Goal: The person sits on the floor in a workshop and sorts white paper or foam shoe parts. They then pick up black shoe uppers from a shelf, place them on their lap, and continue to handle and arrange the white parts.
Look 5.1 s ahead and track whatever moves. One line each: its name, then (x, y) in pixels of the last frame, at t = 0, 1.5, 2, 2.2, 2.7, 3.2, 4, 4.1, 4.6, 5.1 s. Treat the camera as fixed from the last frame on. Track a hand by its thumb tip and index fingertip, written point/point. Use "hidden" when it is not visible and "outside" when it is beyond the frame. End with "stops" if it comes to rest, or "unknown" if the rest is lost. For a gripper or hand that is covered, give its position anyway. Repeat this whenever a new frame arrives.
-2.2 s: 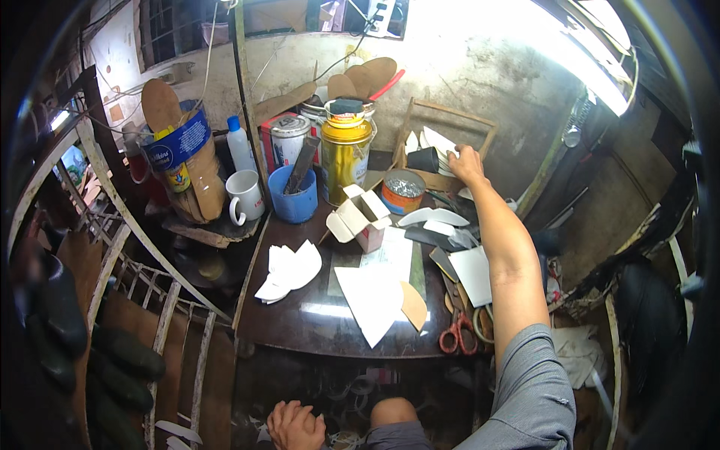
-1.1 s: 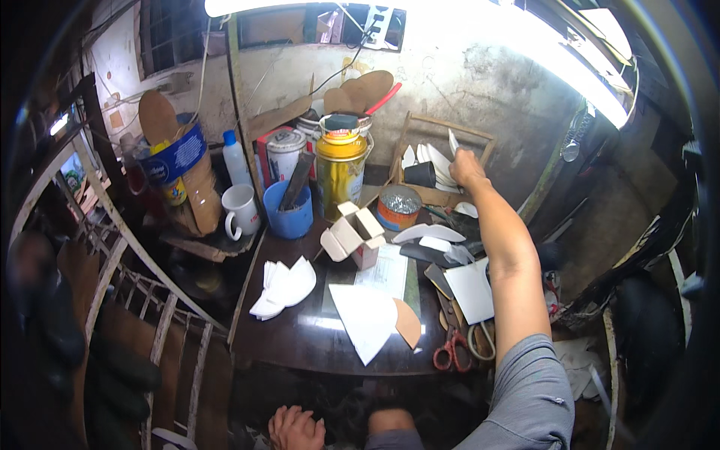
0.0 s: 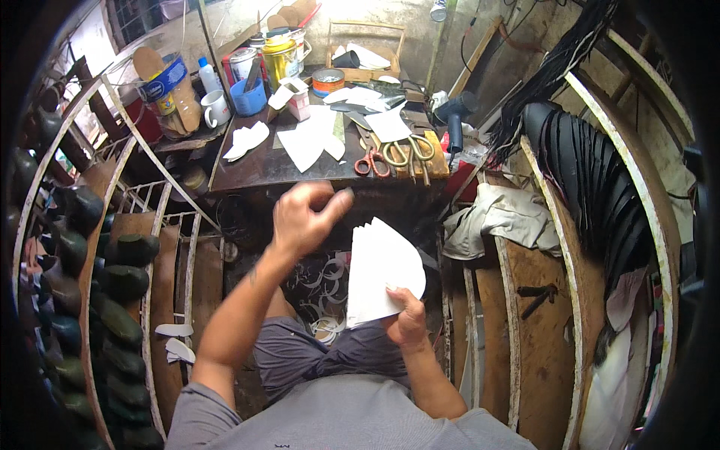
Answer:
stack of large white half-oval pieces: (382, 270) (359, 287) (353, 282) (350, 283) (347, 283) (346, 283) (344, 282) (344, 282) (349, 281) (341, 283)
white sheet: (387, 125) (375, 61) stops
left hand: (346, 203)/(330, 194) (374, 41)/(364, 54) (251, 150)/(228, 150) (249, 144)/(238, 141) (247, 158)/(231, 154) (251, 152)/(238, 141) (249, 155)/(238, 139) (258, 155)/(249, 142) (234, 151)/(235, 140) (243, 169)/(243, 154)
right hand: (390, 289)/(382, 277) (371, 297)/(363, 280) (365, 291)/(356, 275) (360, 292)/(352, 276) (356, 291)/(350, 276) (355, 290)/(349, 276) (353, 290)/(346, 277) (353, 289)/(346, 276) (359, 288)/(350, 275) (353, 289)/(344, 277)

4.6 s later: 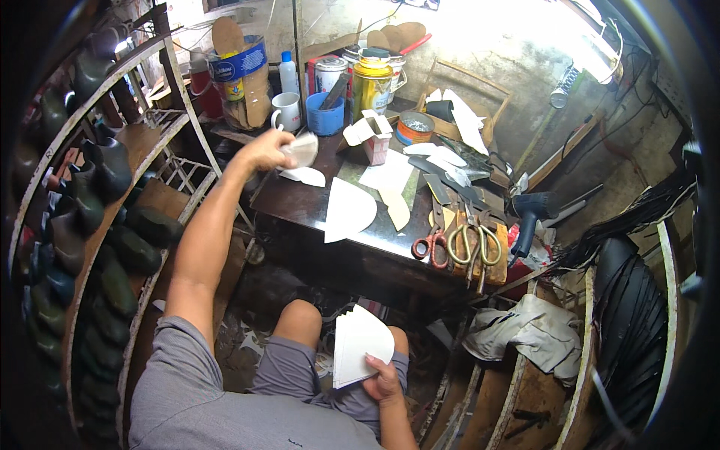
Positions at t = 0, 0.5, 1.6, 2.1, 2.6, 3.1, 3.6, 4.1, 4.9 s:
bunch of small white pieces: (300, 151) (306, 171) (362, 129) (384, 125) (378, 121) (377, 119) (389, 116) (379, 113) (390, 106)
small open cardboard box: (371, 137) (371, 137) (371, 137) (377, 148) (379, 148) (379, 148) (379, 148) (380, 138) (386, 127)
left hand: (291, 169)/(296, 156) (295, 190)/(300, 172) (352, 106)/(369, 108) (359, 119)/(377, 117) (379, 111)/(384, 113) (374, 113)/(380, 112) (389, 120)/(408, 107) (373, 135)/(377, 107) (337, 130)/(332, 128)

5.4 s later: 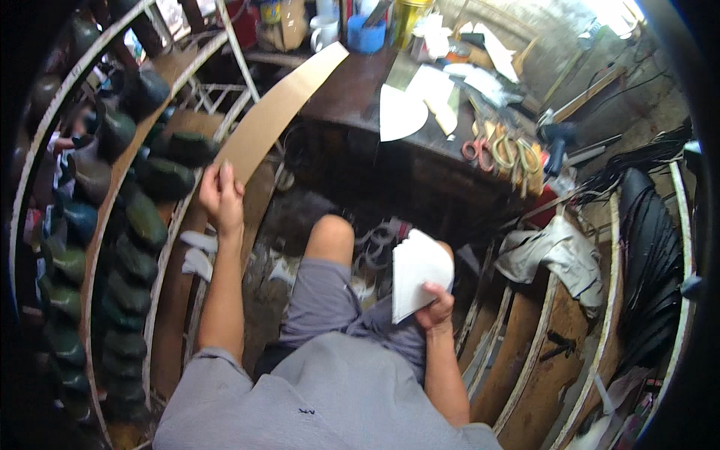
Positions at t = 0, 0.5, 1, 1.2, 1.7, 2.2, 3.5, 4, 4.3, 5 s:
stack of large white half-oval pieces: (420, 272) (374, 252) (395, 267) (417, 257) (453, 204) (455, 153) (468, 144) (470, 135) stops
white half-oval piece: hidden hidden (358, 256) (336, 225) (403, 109) (403, 109) hidden hidden hidden hidden
fanned bunch of white half-oval pieces: hidden hidden hidden hidden hidden (387, 107) (412, 111) (412, 107) (413, 106) (409, 102)
left hand: (227, 166)/(233, 166) (258, 286)/(253, 280) (355, 246)/(354, 241) (320, 210)/(303, 177) (411, 138)/(400, 141) (384, 130)/(387, 116) (424, 125)/(420, 110) (413, 119)/(411, 110) (407, 118)/(405, 106) (430, 118)/(428, 110)
right hand: (428, 286)/(418, 264) (370, 274)/(375, 250) (400, 285)/(400, 258) (414, 276)/(418, 257) (449, 227)/(451, 214) (447, 162)/(459, 147) (460, 144)/(471, 133) (474, 143)/(471, 129) (464, 140)/(475, 127) (468, 146)/(477, 134)

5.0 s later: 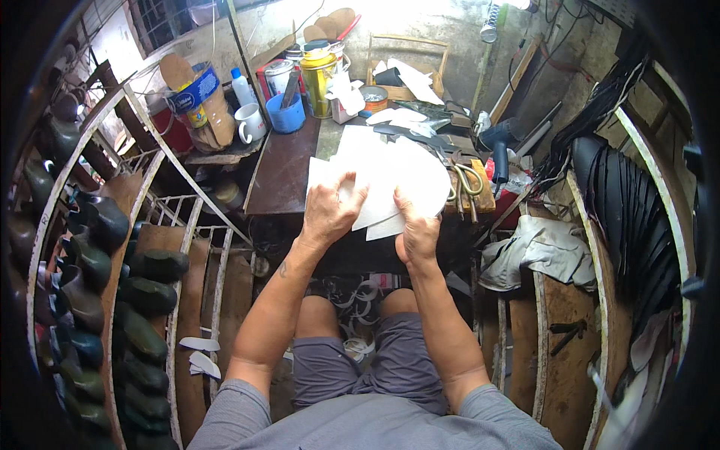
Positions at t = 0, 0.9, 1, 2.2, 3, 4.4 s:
stack of large white half-oval pieces: (405, 186) (405, 189) (405, 189) (408, 196) (409, 199) (415, 204)
fanned bunch of white half-oval pieces: (335, 177) (344, 174) (347, 177) (347, 175) (346, 169) (355, 178)
left hand: (358, 185)/(355, 177) (356, 176)/(356, 176) (353, 174)/(353, 175) (367, 178)/(364, 175) (380, 188)/(372, 185) (358, 174)/(354, 164)
right hand: (404, 197)/(409, 181) (409, 197)/(409, 184) (410, 197)/(407, 185) (410, 206)/(407, 192) (407, 208)/(407, 194) (418, 221)/(407, 205)

